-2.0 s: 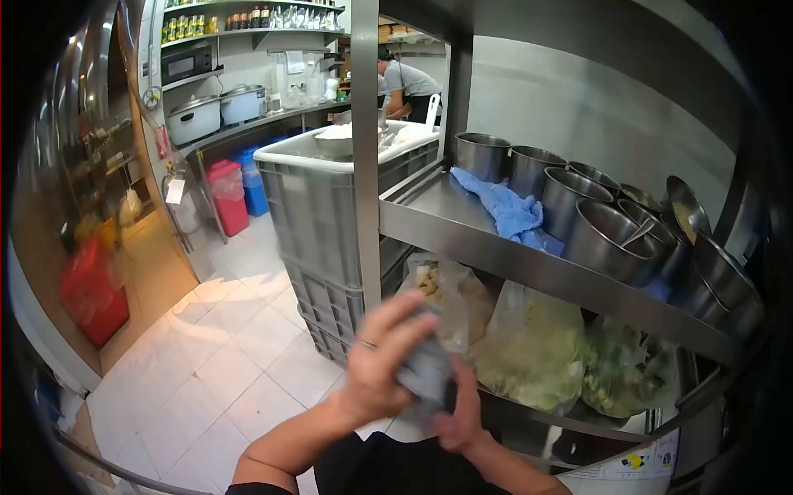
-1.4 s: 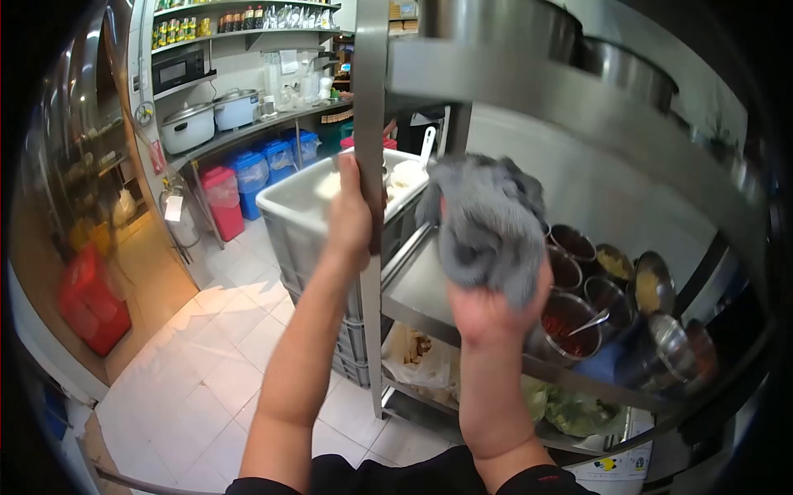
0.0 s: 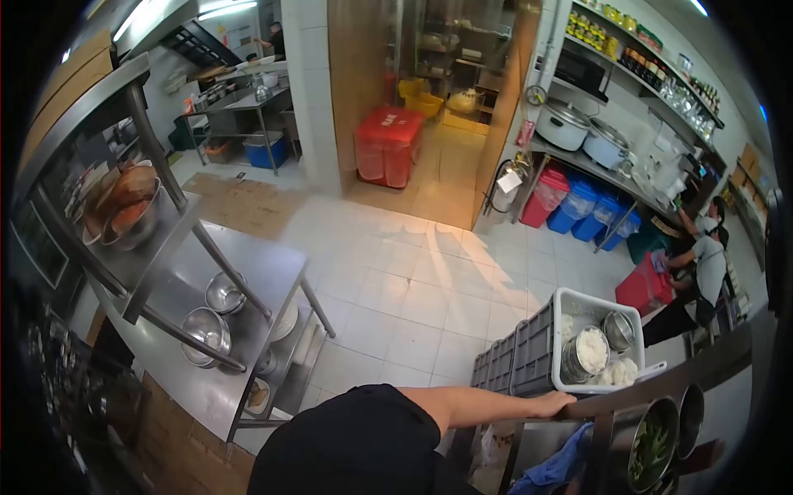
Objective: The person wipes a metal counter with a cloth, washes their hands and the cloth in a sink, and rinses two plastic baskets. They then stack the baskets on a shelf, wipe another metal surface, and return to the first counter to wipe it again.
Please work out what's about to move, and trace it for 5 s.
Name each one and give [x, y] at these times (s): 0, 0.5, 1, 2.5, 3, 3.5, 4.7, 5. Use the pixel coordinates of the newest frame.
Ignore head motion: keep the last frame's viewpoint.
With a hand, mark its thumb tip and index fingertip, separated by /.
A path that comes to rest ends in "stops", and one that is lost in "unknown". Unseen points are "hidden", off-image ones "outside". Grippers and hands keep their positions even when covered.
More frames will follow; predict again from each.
gray cloth: hidden hidden hidden hidden [261, 152] [220, 101] [246, 97] [242, 102]
left hand: [576, 398]/[572, 411] [433, 330]/[436, 323] [371, 217]/[372, 216] [239, 150]/[238, 153] [204, 219]/[206, 224] [195, 200]/[195, 205] [207, 116]/[207, 119] [230, 94]/[232, 93]
right hand: [480, 397]/[463, 392] [452, 321]/[442, 324] [424, 260]/[424, 266] [319, 179]/[327, 181] [259, 149]/[262, 149] [230, 87]/[234, 87] [241, 101]/[243, 99] [239, 105]/[242, 103]

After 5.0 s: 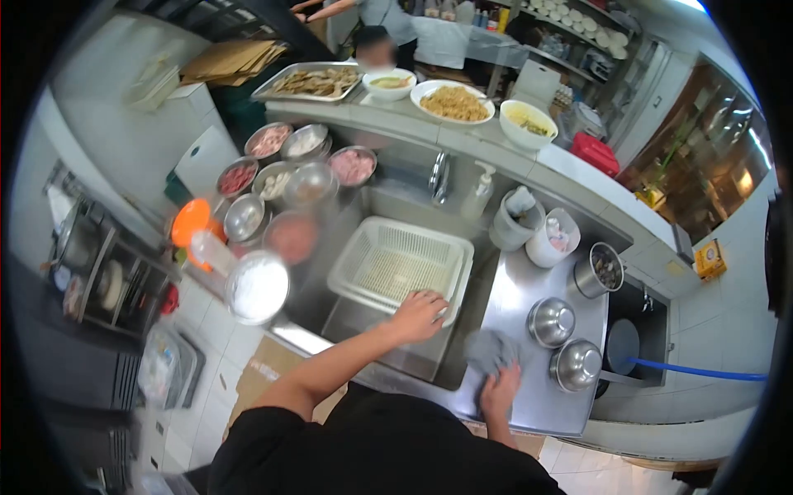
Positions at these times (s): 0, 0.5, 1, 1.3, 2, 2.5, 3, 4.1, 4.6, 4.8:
gray cloth: [492, 353] [448, 286] [419, 239] [424, 251] [415, 259] [419, 247] [425, 247] [428, 252] stops
left hand: [440, 319]/[444, 303] [433, 215]/[427, 190] [408, 223]/[422, 234] [420, 221]/[430, 222] [410, 231]/[419, 233] [414, 254]/[405, 243] [413, 259]/[406, 226] [411, 260]/[422, 220] [418, 246]/[417, 248] [417, 244]/[419, 244]
right hand: [492, 379]/[500, 369] [458, 297]/[461, 283] [425, 223]/[422, 222] [420, 216]/[422, 224] [404, 219]/[412, 226] [425, 231]/[430, 235] [435, 237]/[425, 243] [429, 227]/[421, 235] [412, 232]/[420, 236] [408, 230]/[414, 233]

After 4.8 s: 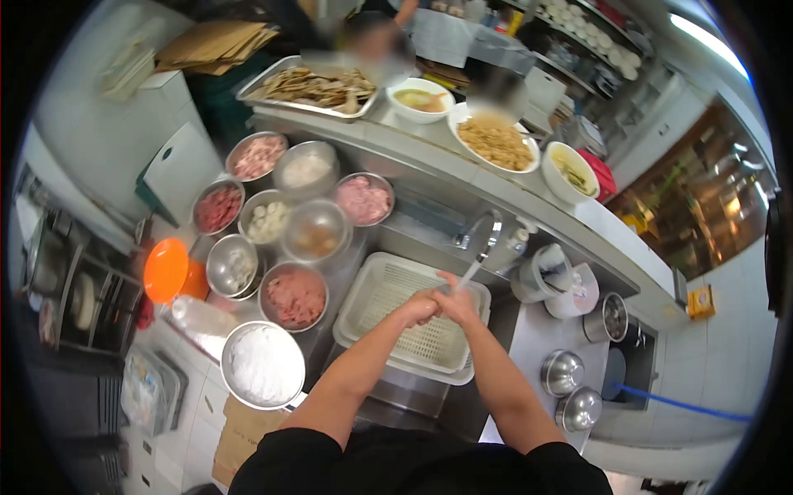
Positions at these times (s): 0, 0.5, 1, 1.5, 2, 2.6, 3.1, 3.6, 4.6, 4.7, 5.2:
gray cloth: [452, 317] [454, 318] [454, 312] [455, 305] [452, 309] [449, 314] hidden hidden hidden hidden [473, 355]
left hand: [444, 308]/[444, 304] [440, 315]/[451, 292] [447, 314]/[444, 314] [433, 321]/[453, 288] [440, 312]/[440, 300] [437, 311]/[458, 283] [448, 309]/[442, 304] [449, 307]/[448, 297] [455, 310]/[454, 306] [455, 317]/[455, 315] [457, 285]/[457, 287]
right hand: [435, 290]/[438, 290] [442, 286]/[437, 303] [438, 298]/[442, 300] [452, 281]/[443, 285] [443, 289]/[445, 293] [456, 280]/[449, 293] [446, 292]/[449, 298] [438, 291]/[437, 292] [449, 296]/[452, 298] [453, 295]/[455, 297] [477, 358]/[474, 354]

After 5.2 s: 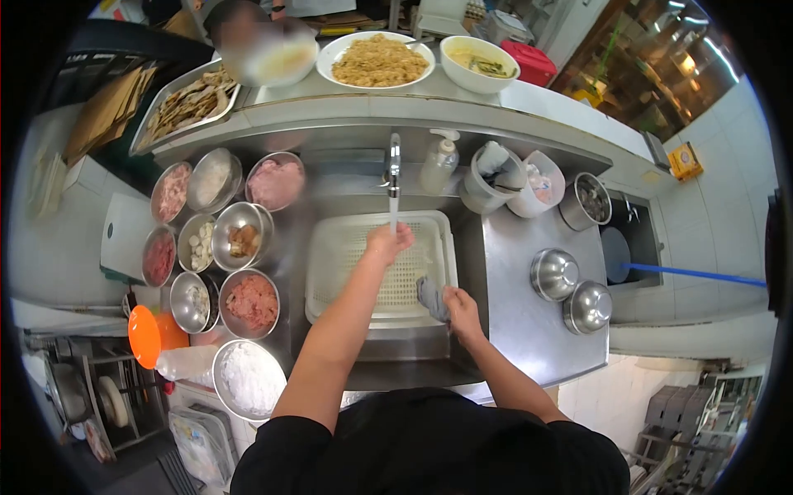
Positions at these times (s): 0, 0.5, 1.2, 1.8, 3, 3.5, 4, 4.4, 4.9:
gray cloth: [431, 297] [547, 350] [507, 249] [575, 315] stops
white plastic basket: [377, 266] [377, 266] [377, 266] [379, 276] [374, 260] [354, 253] [358, 252] [360, 253] [374, 265]
green scouring sponge: hidden hidden hidden hidden hidden [492, 169] [511, 163] [457, 192] [391, 253]
left hand: [400, 224]/[403, 226] [372, 179]/[377, 180] [413, 297]/[403, 282] [426, 317]/[413, 307] [328, 277]/[324, 269] [336, 286]/[332, 282] [329, 298]/[324, 275] [330, 297]/[318, 275] [342, 316]/[331, 292]
right hand: [447, 294]/[445, 290] [525, 361]/[548, 344] [487, 265]/[489, 249] [449, 300]/[455, 287] [496, 158]/[501, 155] [505, 162]/[505, 158] [526, 157]/[526, 153] [475, 182]/[475, 177] [374, 261]/[377, 246]

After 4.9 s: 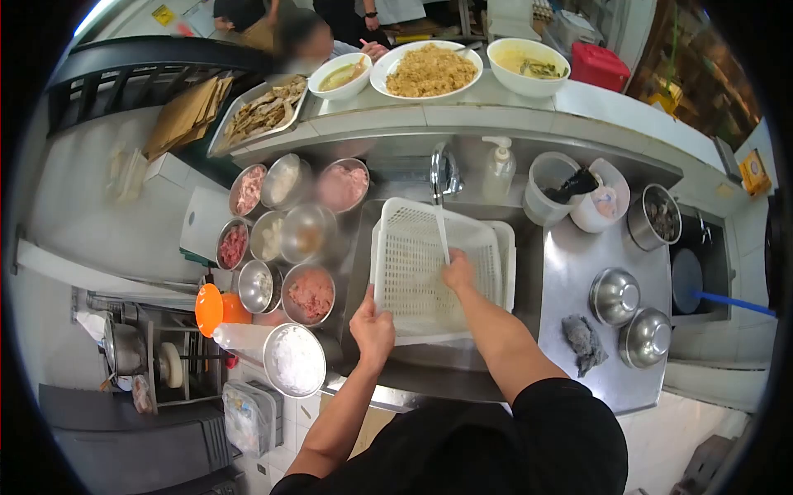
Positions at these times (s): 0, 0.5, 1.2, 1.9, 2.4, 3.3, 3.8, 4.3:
gray cloth: [582, 343] [582, 343] [582, 343] [582, 343] [582, 343] [582, 343] [602, 392] [608, 396]
white plastic basket: [436, 271] [443, 267] [431, 273] [421, 281] [419, 283] [450, 249] [409, 266] [513, 289]
green scouring sponge: [451, 260] [458, 252] [439, 251] [411, 249] [410, 257] [558, 300] [578, 393] [539, 375]
left hand: [383, 314]/[377, 290] [386, 306]/[382, 279] [371, 292]/[371, 282] [344, 259]/[364, 274] [338, 271]/[361, 287] [417, 227]/[422, 216] [360, 281]/[367, 266] [508, 342]/[518, 312]
right hand: [433, 267]/[438, 252] [455, 268]/[459, 251] [427, 336]/[425, 320] [413, 252]/[411, 233] [419, 275]/[414, 255] [566, 298]/[574, 284] [579, 385]/[593, 371] [549, 369]/[559, 350]

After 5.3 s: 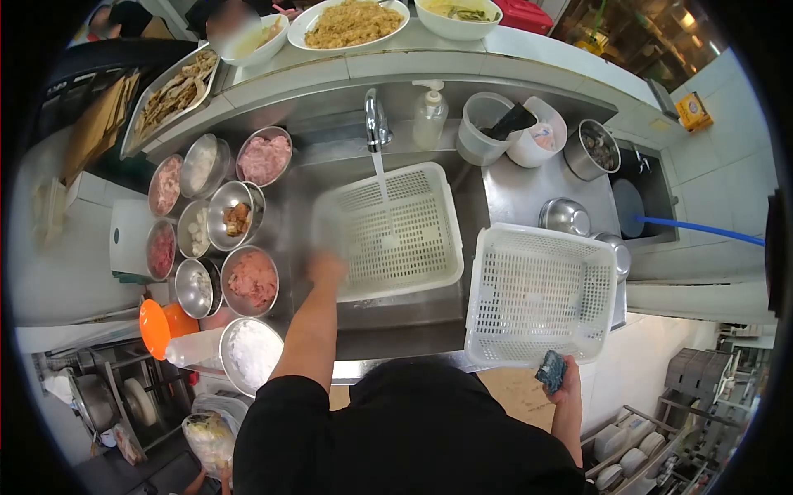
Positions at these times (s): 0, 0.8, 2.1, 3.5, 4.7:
white plastic basket: [388, 233] [376, 234] [387, 231] [356, 279] [370, 253]
green scouring sponge: [551, 370] [518, 317] [503, 294] [467, 239] [350, 202]
left hand: [343, 263]/[315, 250] [364, 280]/[347, 261] [448, 215]/[466, 213] [335, 245]/[334, 236] [324, 260]/[326, 240]
right hand: [562, 354]/[553, 358] [517, 299]/[511, 296] [511, 288]/[513, 274] [478, 226]/[471, 212] [356, 219]/[349, 210]

